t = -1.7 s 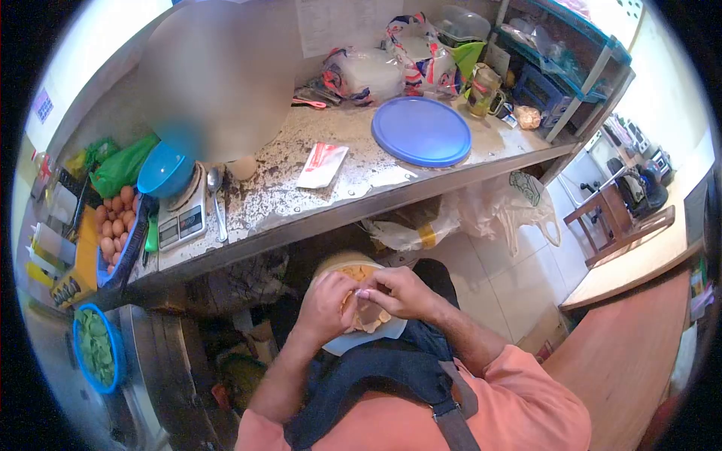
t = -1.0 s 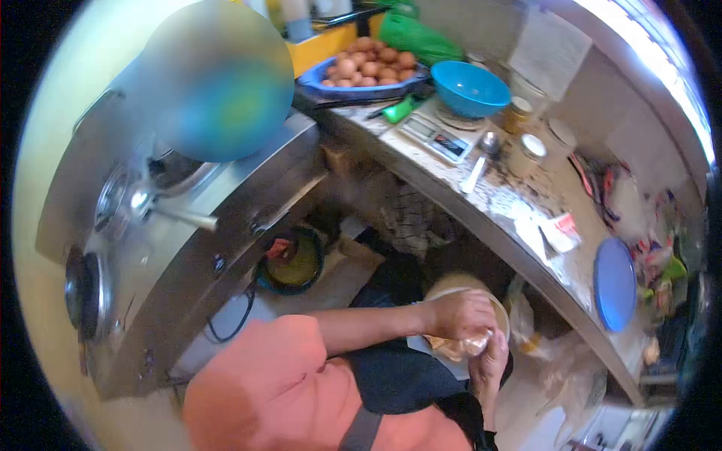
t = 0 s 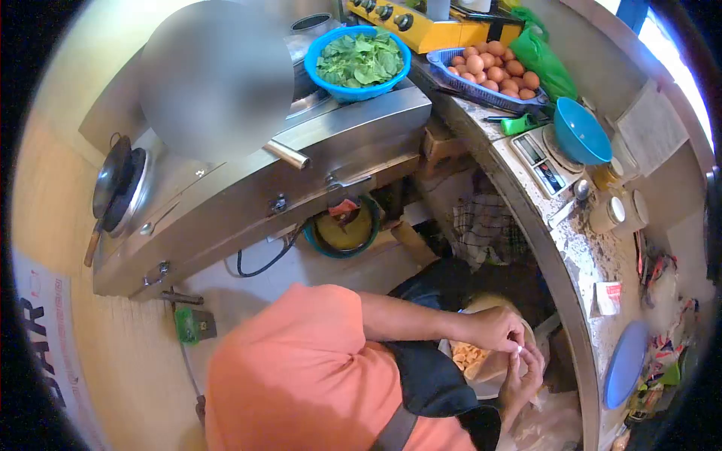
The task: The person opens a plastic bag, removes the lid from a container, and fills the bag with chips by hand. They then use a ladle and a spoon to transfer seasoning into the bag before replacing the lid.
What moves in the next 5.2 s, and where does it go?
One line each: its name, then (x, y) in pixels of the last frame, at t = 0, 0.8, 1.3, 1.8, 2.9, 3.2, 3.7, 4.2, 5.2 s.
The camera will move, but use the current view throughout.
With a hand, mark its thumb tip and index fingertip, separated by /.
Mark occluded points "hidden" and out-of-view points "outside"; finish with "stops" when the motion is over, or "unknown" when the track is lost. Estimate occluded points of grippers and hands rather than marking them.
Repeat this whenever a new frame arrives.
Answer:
small clear bag of chips: (496, 365) (505, 364) (502, 370) (474, 386) (510, 376) (520, 373) (590, 336) (640, 296) (640, 296)
long steel ladle: (276, 149) (276, 149) (276, 149) (276, 149) (276, 149) (276, 149) (276, 149) (231, 137) (642, 316)
metal spoon: (570, 204) (570, 204) (570, 204) (570, 204) (570, 204) (570, 204) (570, 204) (588, 224) (632, 285)
left hand: (516, 350)/(515, 344) (521, 356)/(520, 347) (512, 368)/(518, 360) (515, 361)/(519, 353) (575, 421)/(594, 394) (524, 388)/(549, 359) (301, 176)/(332, 175) (285, 145)/(290, 149) (494, 385)/(499, 378)
right hand: (519, 353)/(521, 352) (528, 357)/(530, 344) (534, 359)/(525, 354) (520, 368)/(509, 366) (576, 379)/(576, 381) (560, 368)/(559, 370) (637, 265)/(650, 262) (568, 202)/(578, 195) (598, 301)/(599, 291)

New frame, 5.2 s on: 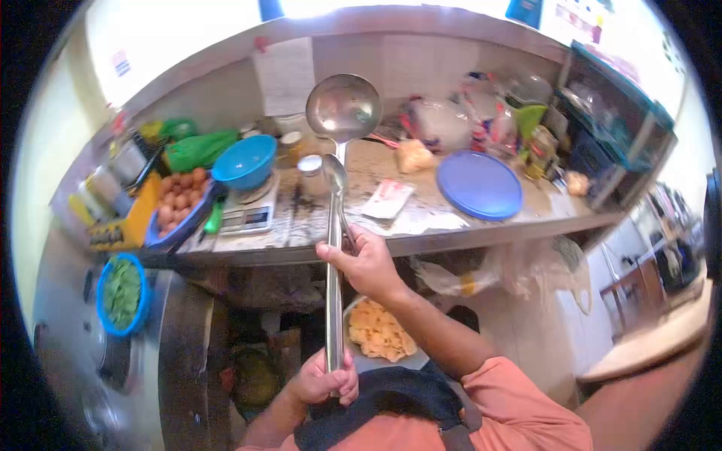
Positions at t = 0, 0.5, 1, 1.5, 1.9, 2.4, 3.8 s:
long steel ladle: (336, 214) (401, 246) (411, 293) stops
metal spoon: (338, 197) (405, 235) (467, 210) (488, 203) (491, 225) (493, 210) (481, 226)
left hand: (343, 375)/(347, 365) (365, 330)/(373, 315) (359, 371)/(370, 360) (361, 374)/(372, 359) stops
right hand: (320, 251)/(323, 240) (425, 272)/(425, 253) (506, 219)/(487, 212) (528, 218)/(507, 209) (532, 244)/(514, 231) (538, 232)/(518, 221) (510, 248)/(494, 233)

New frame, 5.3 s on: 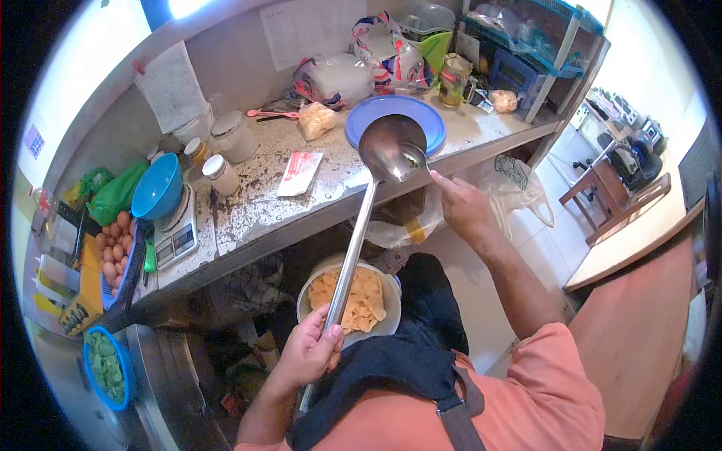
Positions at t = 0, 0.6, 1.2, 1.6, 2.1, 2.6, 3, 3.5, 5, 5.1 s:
long steel ladle: (360, 228) (374, 206) (364, 206) (258, 240) (178, 275) (246, 311) (265, 326) (291, 309) (345, 174) (346, 173)
metal spoon: (423, 165) (397, 152) (401, 142) (428, 301) (455, 437) (399, 194) (336, 214) (324, 213) (424, 95) (425, 95)
left hand: (340, 327)/(343, 306) (365, 298)/(360, 271) (353, 305)/(350, 284) (273, 340)/(270, 317) (221, 364)/(213, 341) (257, 378)/(240, 371) (270, 385)/(257, 380) (288, 370)/(273, 366) (318, 229)/(307, 214) (318, 228)/(307, 213)
right hand: (446, 191)/(435, 173) (403, 172)/(399, 158) (428, 166)/(417, 151) (526, 289)/(484, 282) (536, 380)/(504, 415) (455, 208)/(436, 196) (386, 226)/(368, 220) (364, 215)/(353, 208) (439, 103)/(434, 103) (441, 101)/(434, 102)

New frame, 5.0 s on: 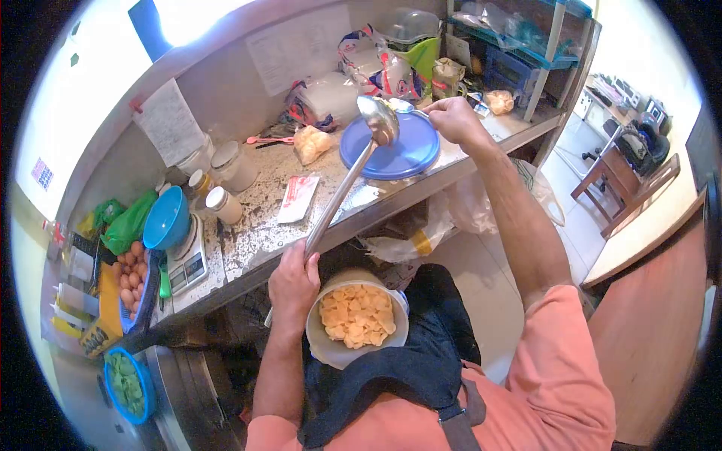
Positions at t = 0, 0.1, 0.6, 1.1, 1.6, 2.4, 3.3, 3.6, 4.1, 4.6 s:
long steel ladle: (337, 198) (338, 198) (339, 197) (337, 198) (320, 216) (327, 217) (338, 197) (341, 196) (334, 193) (341, 195)
metal spoon: (411, 109) (411, 109) (409, 100) (415, 96) (479, 294) (429, 118) (415, 112) (416, 111) (415, 119) (407, 115)
left hand: (315, 255)/(304, 240) (315, 254)/(304, 239) (314, 254)/(303, 238) (309, 255)/(299, 241) (283, 286)/(274, 276) (292, 286)/(283, 274) (302, 262)/(292, 249) (306, 264)/(296, 250) (306, 265)/(295, 253) (314, 265)/(302, 253)
right hand: (426, 116)/(421, 116) (427, 113)/(422, 115) (422, 105)/(419, 108) (441, 100)/(432, 101) (574, 268)/(560, 265) (460, 131)/(454, 125) (441, 123)/(436, 118) (442, 119)/(436, 117) (437, 129)/(432, 127) (428, 126)/(423, 124)

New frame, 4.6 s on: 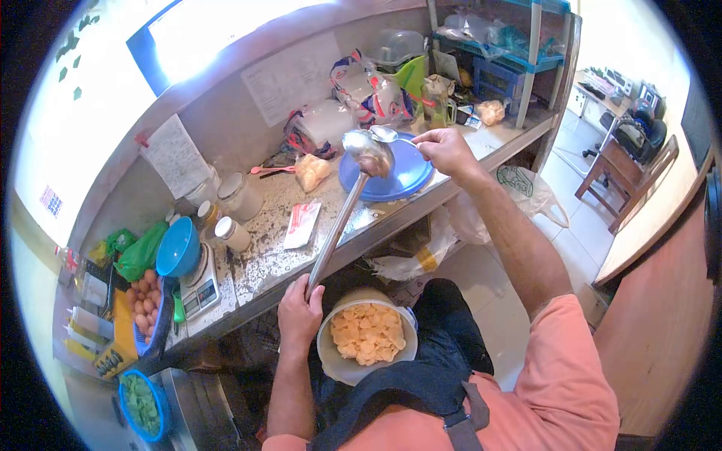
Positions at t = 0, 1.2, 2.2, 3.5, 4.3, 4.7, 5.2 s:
long steel ladle: (341, 219) (341, 227) (339, 226) (111, 426) outside outside outside
metal spoon: (397, 138) (383, 130) (381, 133) (231, 402) outside (205, 422) (269, 263)
left hand: (320, 287)/(308, 275) (312, 289)/(302, 277) (312, 286)/(304, 275) (174, 438)/(165, 429) outside outside outside
right hand: (418, 146)/(414, 144) (406, 136)/(402, 134) (406, 135)/(401, 133) (242, 401)/(248, 358) outside (204, 411)/(190, 397) (295, 262)/(289, 255)

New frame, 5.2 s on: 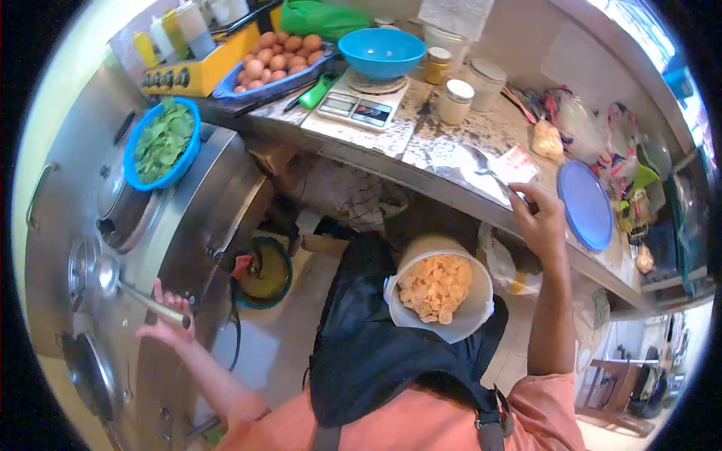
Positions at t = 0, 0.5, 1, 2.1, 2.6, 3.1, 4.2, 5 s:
metal spoon: (490, 171) (438, 124) (442, 133) stops
round blue plastic lid: (585, 205) (585, 205) (580, 205) (300, 131) (78, 238) (64, 240) (66, 261) (87, 237)
left hand: (137, 328)/(157, 279) (310, 317)/(308, 318) (344, 270)/(342, 265) (204, 220)/(218, 178) (64, 269)/(59, 256) (59, 278)/(56, 274) (73, 309)/(71, 304) (97, 332)/(88, 318)
right hand: (516, 200)/(514, 189) (455, 154)/(454, 141) (607, 238)/(616, 244) (578, 270)/(581, 232) (543, 268)/(551, 230) (508, 264)/(508, 248) (100, 259)/(69, 243) (308, 257)/(297, 198)

